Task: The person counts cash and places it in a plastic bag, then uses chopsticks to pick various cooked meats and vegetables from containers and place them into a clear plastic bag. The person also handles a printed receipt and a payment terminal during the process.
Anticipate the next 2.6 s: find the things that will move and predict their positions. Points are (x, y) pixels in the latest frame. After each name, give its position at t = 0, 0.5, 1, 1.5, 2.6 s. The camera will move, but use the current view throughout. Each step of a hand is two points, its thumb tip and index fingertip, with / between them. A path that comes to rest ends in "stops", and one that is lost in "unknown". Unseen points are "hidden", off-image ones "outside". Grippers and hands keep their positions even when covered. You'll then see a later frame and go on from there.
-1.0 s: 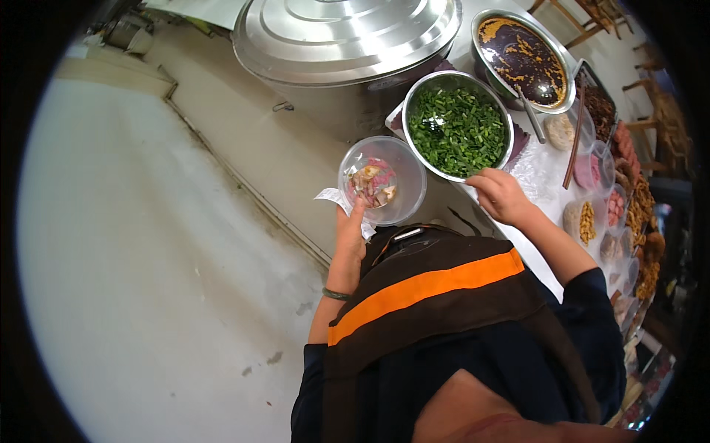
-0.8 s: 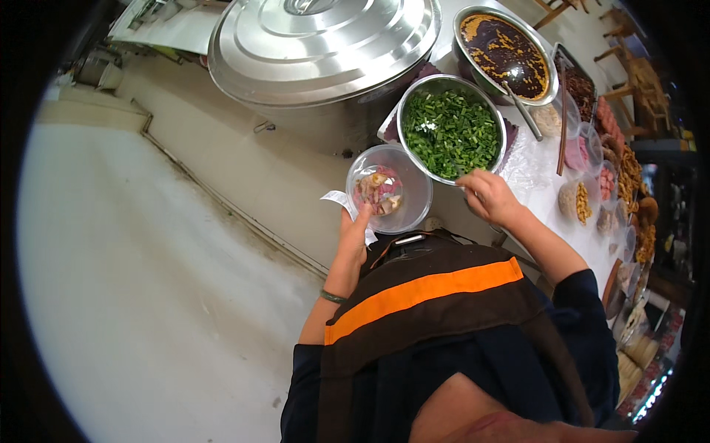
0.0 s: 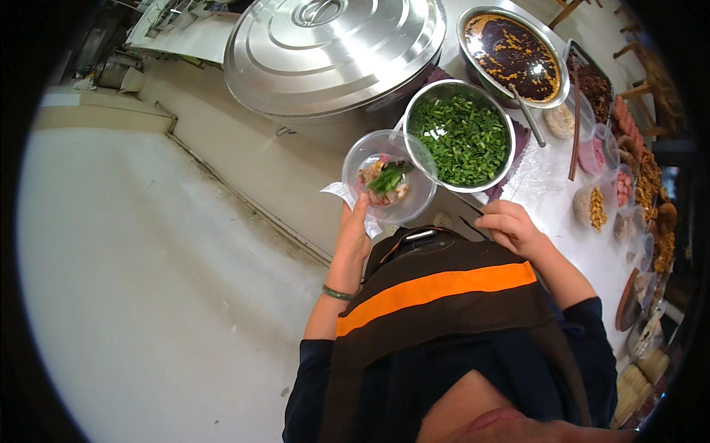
clear plastic bowl: (389, 176) (373, 165) (411, 134) (425, 128) (459, 43)
white paper receipt: (342, 195) (340, 198) (366, 162) (377, 153) (428, 88)
small metal serving spoon: (453, 192) (470, 165) stops
long-handled metal ladle: (526, 113) (526, 113) (549, 98) (586, 116) (647, 130)
left hand: (360, 193)/(360, 183) (339, 189)/(350, 174) (370, 155)/(377, 136) (386, 146)/(388, 129) (434, 43)/(432, 43)
right hand: (493, 224)/(482, 219) (501, 192)/(489, 182) (546, 99)/(547, 96) (581, 132)/(586, 126) (665, 178)/(666, 170)

